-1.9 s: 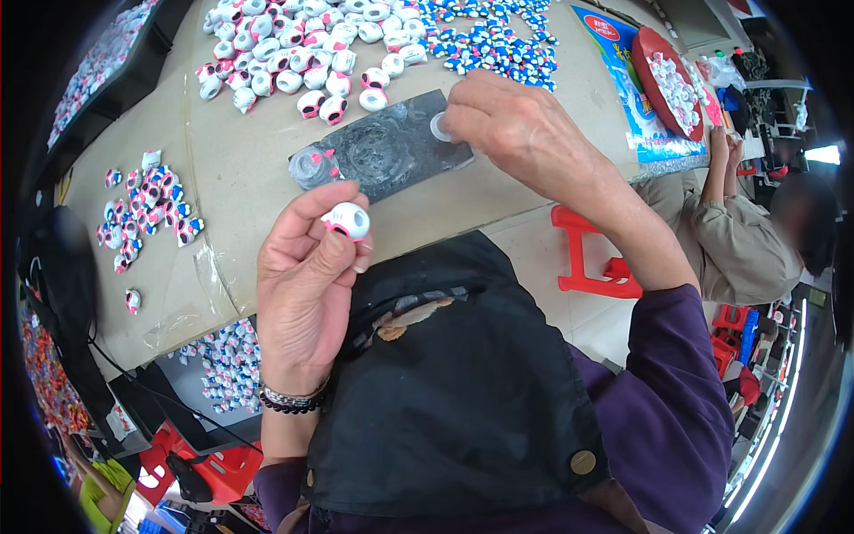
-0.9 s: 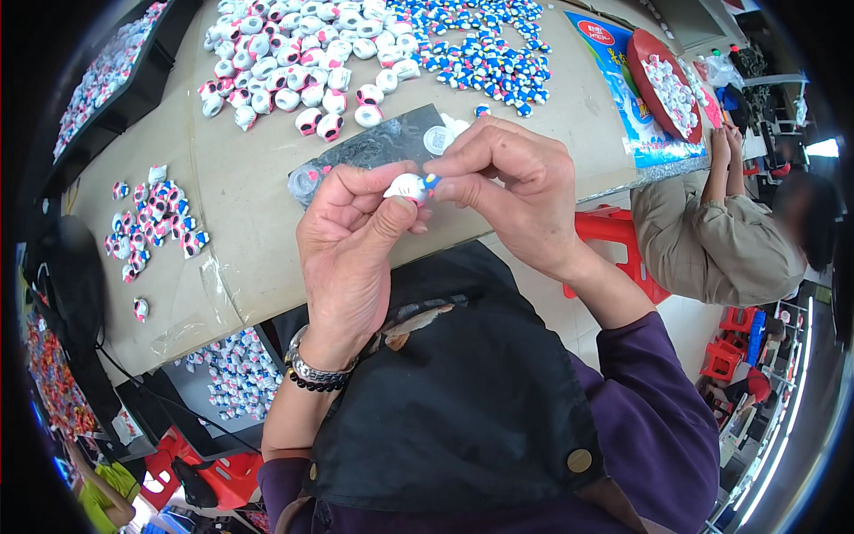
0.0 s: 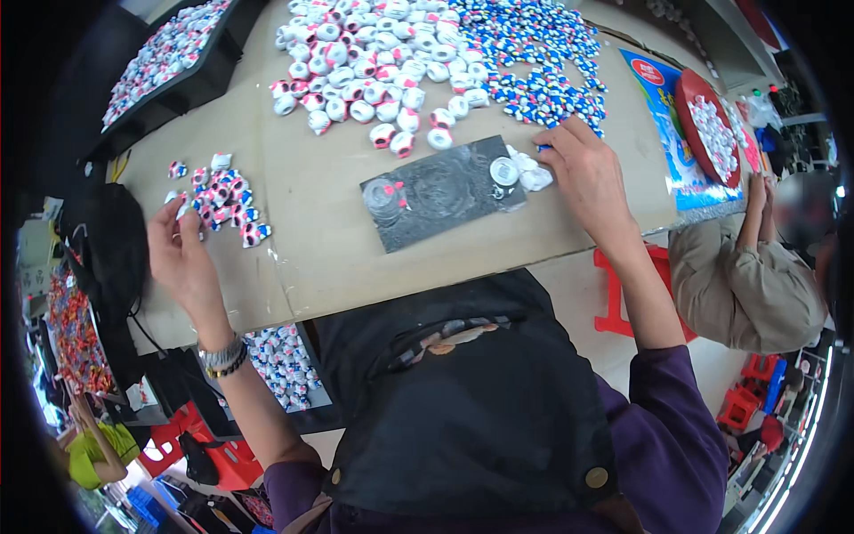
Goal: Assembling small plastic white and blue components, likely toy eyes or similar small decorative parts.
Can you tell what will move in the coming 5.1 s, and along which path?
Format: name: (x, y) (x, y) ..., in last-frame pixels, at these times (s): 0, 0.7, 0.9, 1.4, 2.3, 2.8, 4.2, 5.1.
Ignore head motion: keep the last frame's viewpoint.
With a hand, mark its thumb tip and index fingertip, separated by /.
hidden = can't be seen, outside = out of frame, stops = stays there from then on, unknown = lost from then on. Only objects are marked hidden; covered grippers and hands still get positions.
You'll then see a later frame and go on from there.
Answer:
small blue toy body: (543, 146) (561, 133) (559, 130) (551, 139) (526, 156) (506, 168) (523, 162) (531, 161)
white and pink toy head: hidden hidden hidden hidden (281, 191) (393, 262) (459, 199) (472, 205)
white and pink toy head: hidden hidden hidden hidden (268, 226) hidden (434, 246) (450, 244)
white and pink toy head: hidden hidden hidden hidden (286, 225) (389, 298) (448, 253) (463, 258)
white and pink toy head: hidden hidden hidden hidden (277, 255) (379, 326) (434, 279) (447, 281)
left hand: (188, 208)/(179, 196) (386, 128)/(339, 81) (383, 130)/(347, 105) (344, 141)/(333, 121) (256, 186)/(286, 153) (358, 252)/(410, 237) (436, 194)/(466, 180) (459, 197)/(489, 201)
right hand: (548, 154)/(547, 144) (564, 144)/(558, 125) (560, 141)/(554, 122) (552, 147)/(549, 128) (536, 156)/(526, 145) (519, 165)/(513, 157) (527, 166)/(523, 152) (533, 158)/(533, 144)

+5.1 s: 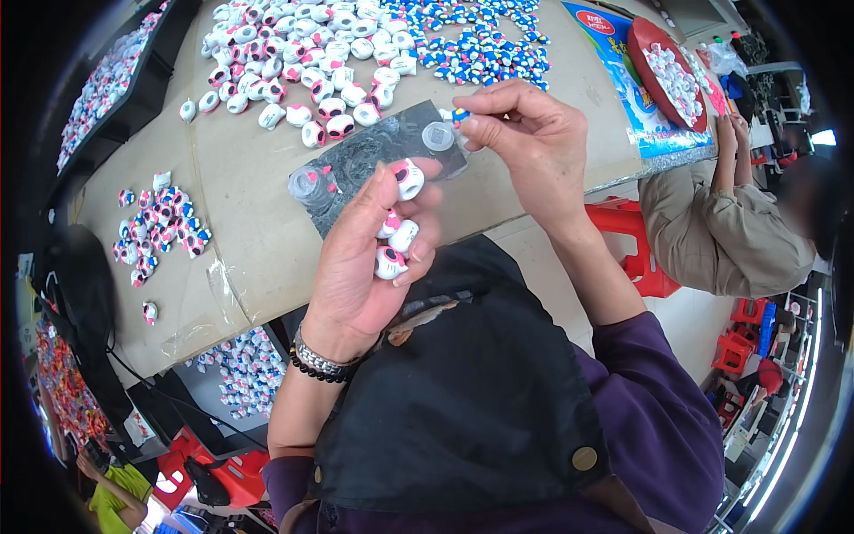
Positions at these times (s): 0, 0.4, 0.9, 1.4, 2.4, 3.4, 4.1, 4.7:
small blue toy body: (459, 117) (451, 132) (428, 171) (343, 207) hidden hidden hidden hidden
white and pink toy head: (406, 178) (393, 166) (402, 173) (316, 213) hidden hidden hidden hidden
white and pink toy head: (387, 223) hidden hidden hidden (323, 245) (363, 210) (397, 177) (397, 182)
white and pink toy head: (403, 235) (392, 223) (366, 215) (356, 234) (338, 271) (367, 244) (390, 215) hidden
white and pink toy head: (390, 263) (389, 253) (394, 254) (331, 284) (317, 295) (354, 270) (382, 242) hidden
small blue toy body: hidden hidden hidden hidden (453, 125) (436, 132) (451, 110) (415, 185)
left hand: (389, 171)/(424, 170) (383, 158)/(405, 147) (395, 178)/(397, 156) (323, 226)/(313, 195) (290, 236)/(337, 214) (325, 196)/(382, 176) (370, 169)/(410, 151) (387, 176)/(413, 167)
right hand: (467, 117)/(466, 102) (454, 136)/(456, 119) (435, 172)/(440, 157) (427, 183)/(423, 153) (465, 119)/(458, 111) (454, 124)/(446, 119) (461, 110)/(450, 105) (425, 177)/(428, 169)

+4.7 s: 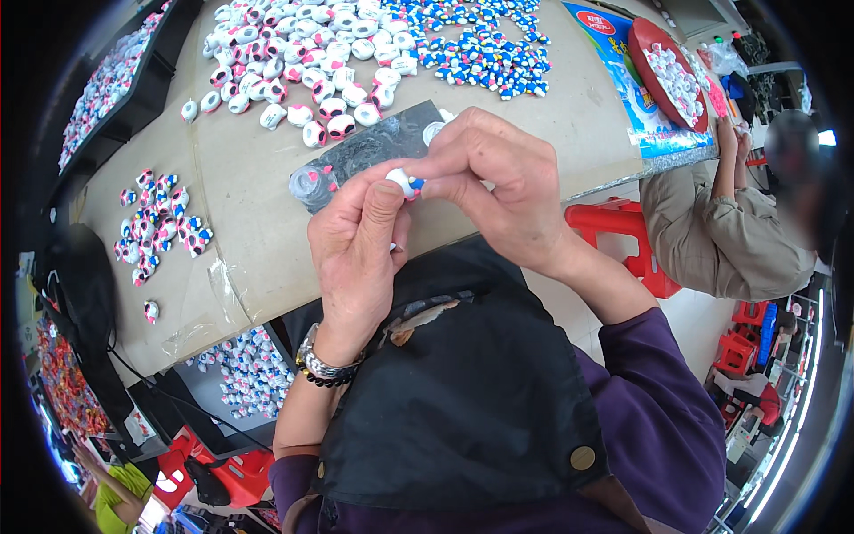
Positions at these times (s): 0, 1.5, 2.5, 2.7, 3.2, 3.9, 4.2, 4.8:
white and pink toy head: (398, 183) (322, 242) (152, 222) hidden hidden hidden hidden hidden
white and pink toy head: hidden (297, 274) hidden hidden (368, 230) (365, 212) (363, 226) (379, 220)
white and pink toy head: hidden hidden hidden hidden (352, 279) (369, 262) (356, 273) (369, 268)
small blue toy body: (415, 186) (346, 239) (160, 210) hidden hidden hidden hidden hidden
small blue toy body: hidden hidden (543, 84) (535, 87) (538, 82) (456, 116) (442, 131) (446, 133)
left hand: (387, 176)/(414, 167) (335, 260)/(308, 217) (164, 221)/(150, 210) (158, 201)/(140, 195) (333, 211)/(385, 203) (334, 194)/(394, 188) (345, 223)/(370, 204) (360, 213)/(391, 196)
right hand: (425, 177)/(428, 170) (362, 244)/(345, 217) (529, 96)/(538, 72) (531, 92)/(537, 81) (542, 82)/(527, 71) (468, 113)/(456, 102) (460, 127)/(451, 121) (467, 136)/(454, 132)

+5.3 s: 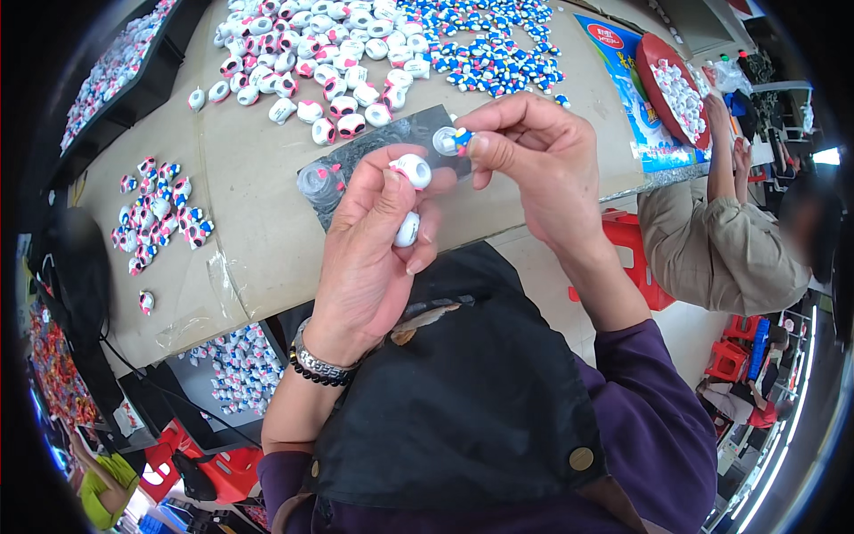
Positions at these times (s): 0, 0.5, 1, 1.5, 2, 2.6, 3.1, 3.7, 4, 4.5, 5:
white and pink toy head: (411, 171) (409, 175) (343, 166) (212, 229) (194, 249) hidden hidden hidden hidden hidden hidden
white and pink toy head: (406, 228) (381, 212) (316, 205) hidden hidden (183, 300) (178, 304) (177, 302) (170, 284) (158, 252) hidden
small blue toy body: (462, 140) (433, 173) (363, 157) (209, 221) (199, 234) hidden hidden hidden hidden hidden hidden
translucent plastic glue bottle: hidden hidden outside outside outside outside (514, 118) (513, 115) (515, 98) outside outside
left hand: (400, 165)/(422, 152) (405, 185)/(407, 163) (345, 184)/(339, 153) (225, 233)/(196, 231) (218, 243)/(181, 241) (183, 264)/(166, 260) (173, 271)/(161, 268) (172, 270)/(162, 267) (165, 285)/(156, 279) (157, 261)/(150, 234) (139, 258)/(162, 242)
right hand: (469, 138)/(462, 125) (444, 174)/(440, 160) (377, 163)/(376, 133) outside outside (499, 41)/(491, 2) (511, 140)/(499, 110) (517, 135)/(498, 114) (509, 141)/(495, 108) outside outside

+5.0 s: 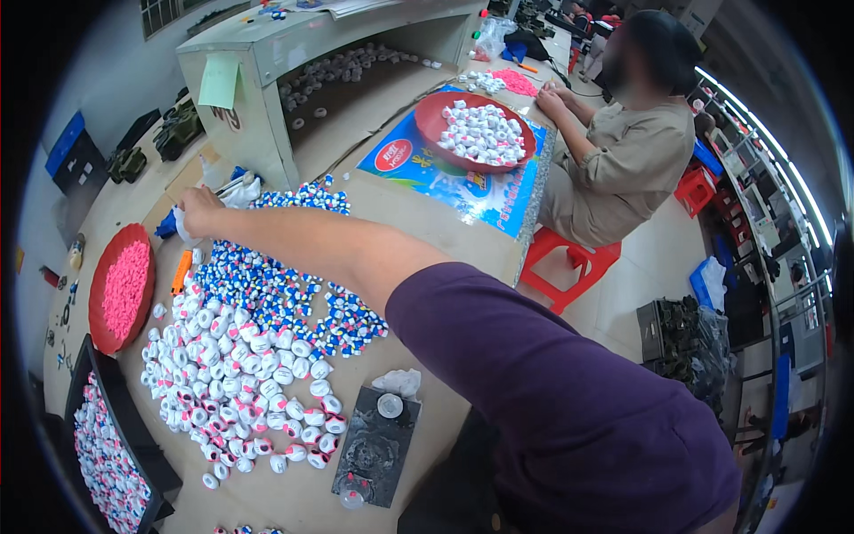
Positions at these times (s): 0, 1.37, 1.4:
translucent plastic glue bottle: (184, 222) (189, 248) (189, 248)
left hand: outside (385, 515)/(366, 475) (389, 510)/(366, 469)
right hand: (186, 218)/(185, 206) (395, 308)/(386, 296) (392, 309)/(381, 296)

